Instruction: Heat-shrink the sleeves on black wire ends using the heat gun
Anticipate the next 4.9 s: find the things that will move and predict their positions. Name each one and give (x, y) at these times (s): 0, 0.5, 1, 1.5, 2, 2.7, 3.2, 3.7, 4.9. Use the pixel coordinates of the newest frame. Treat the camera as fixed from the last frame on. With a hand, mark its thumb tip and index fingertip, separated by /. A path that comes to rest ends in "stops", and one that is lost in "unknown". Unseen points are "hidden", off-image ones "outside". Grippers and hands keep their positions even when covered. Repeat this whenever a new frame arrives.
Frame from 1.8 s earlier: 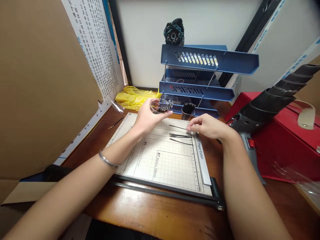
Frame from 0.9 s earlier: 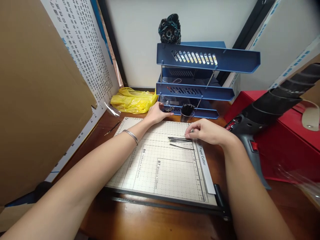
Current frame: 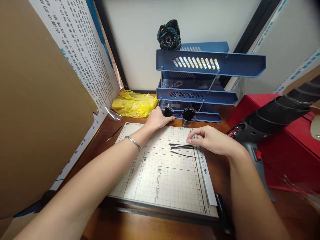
bunch of short black wires: (181, 147) (181, 147) (184, 148) (184, 158) (177, 165) (185, 171) (185, 173) (190, 174) (191, 173)
left hand: (176, 118)/(165, 112) (178, 126)/(170, 115) (181, 153)/(184, 149) (181, 161)/(186, 161) (179, 184)/(181, 184) (177, 176)/(181, 175) (201, 207)/(192, 175) (199, 206)/(198, 179) (197, 204)/(197, 178)
right hand: (187, 141)/(189, 144) (187, 150)/(186, 143) (189, 159)/(187, 144) (193, 163)/(190, 165) (186, 176)/(185, 179) (208, 177)/(202, 167) (204, 190)/(195, 170) (203, 194)/(198, 176) (202, 193)/(199, 173)

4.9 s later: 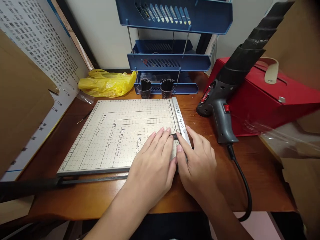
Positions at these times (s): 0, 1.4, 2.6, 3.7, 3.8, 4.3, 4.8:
left hand: (174, 156)/(173, 136) (176, 156)/(175, 139) (176, 155)/(176, 136) (169, 140)/(174, 134) (167, 141)/(171, 134) (172, 154)/(171, 134) (170, 153)/(172, 134)
right hand: (179, 148)/(176, 133) (180, 146)/(189, 128) (180, 146)/(182, 133) (180, 148)/(178, 134) (179, 148)/(176, 135) (178, 148)/(177, 134) (176, 150)/(173, 132)

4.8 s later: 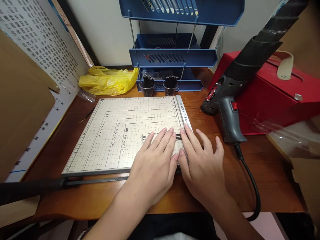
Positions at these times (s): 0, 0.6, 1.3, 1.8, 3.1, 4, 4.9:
bunch of short black wires: (174, 137) (169, 137) (170, 138) (172, 138) (168, 139) stops
left hand: (177, 153)/(177, 134) (167, 146)/(168, 128) (163, 141)/(168, 139) (167, 149)/(170, 134) (162, 145)/(159, 134) (165, 146)/(163, 135) (168, 150)/(166, 135)
right hand: (182, 149)/(179, 131) (177, 150)/(177, 133) (175, 151)/(175, 133) stops

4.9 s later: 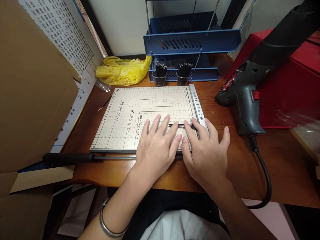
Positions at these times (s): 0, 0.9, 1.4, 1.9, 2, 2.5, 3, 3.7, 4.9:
bunch of short black wires: (181, 126) (188, 126) (191, 125) (193, 125) (193, 126) (193, 126) (194, 125) (191, 126) (187, 126)
left hand: (179, 136)/(177, 123) (189, 144)/(189, 125) (196, 145)/(195, 125) (195, 145)/(194, 125) (195, 145)/(194, 126) (194, 144)/(193, 122) (198, 144)/(194, 124) stops
right hand: (185, 138)/(184, 123) (193, 139)/(215, 111) (203, 128)/(204, 107) (199, 130)/(194, 122) (198, 131)/(194, 123) (199, 130)/(194, 125) (202, 128)/(195, 123) (209, 129)/(202, 112) (199, 122)/(196, 110)

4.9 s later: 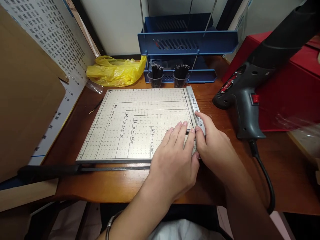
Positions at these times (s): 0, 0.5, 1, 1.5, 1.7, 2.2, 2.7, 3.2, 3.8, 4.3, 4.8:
left hand: (197, 152)/(194, 129) (197, 150)/(192, 128) (194, 150)/(189, 125) (185, 146)/(182, 122) (178, 147)/(172, 125) (180, 149)/(174, 129) (188, 154)/(174, 128) unknown
right hand: (198, 127)/(194, 114) (198, 127)/(195, 114) (195, 125)/(196, 113) (190, 127)/(194, 112) stops

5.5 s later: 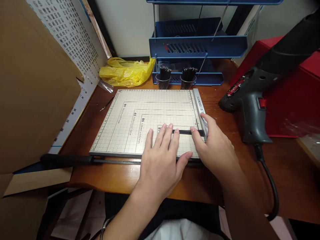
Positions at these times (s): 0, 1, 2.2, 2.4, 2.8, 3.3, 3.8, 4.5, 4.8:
left hand: (189, 152)/(178, 130) (191, 150)/(187, 133) (198, 152)/(190, 132) (197, 152)/(191, 132) (172, 136)/(174, 129) (171, 132)/(174, 132) (172, 133)/(174, 133) (192, 147)/(191, 131) (197, 150)/(192, 130)

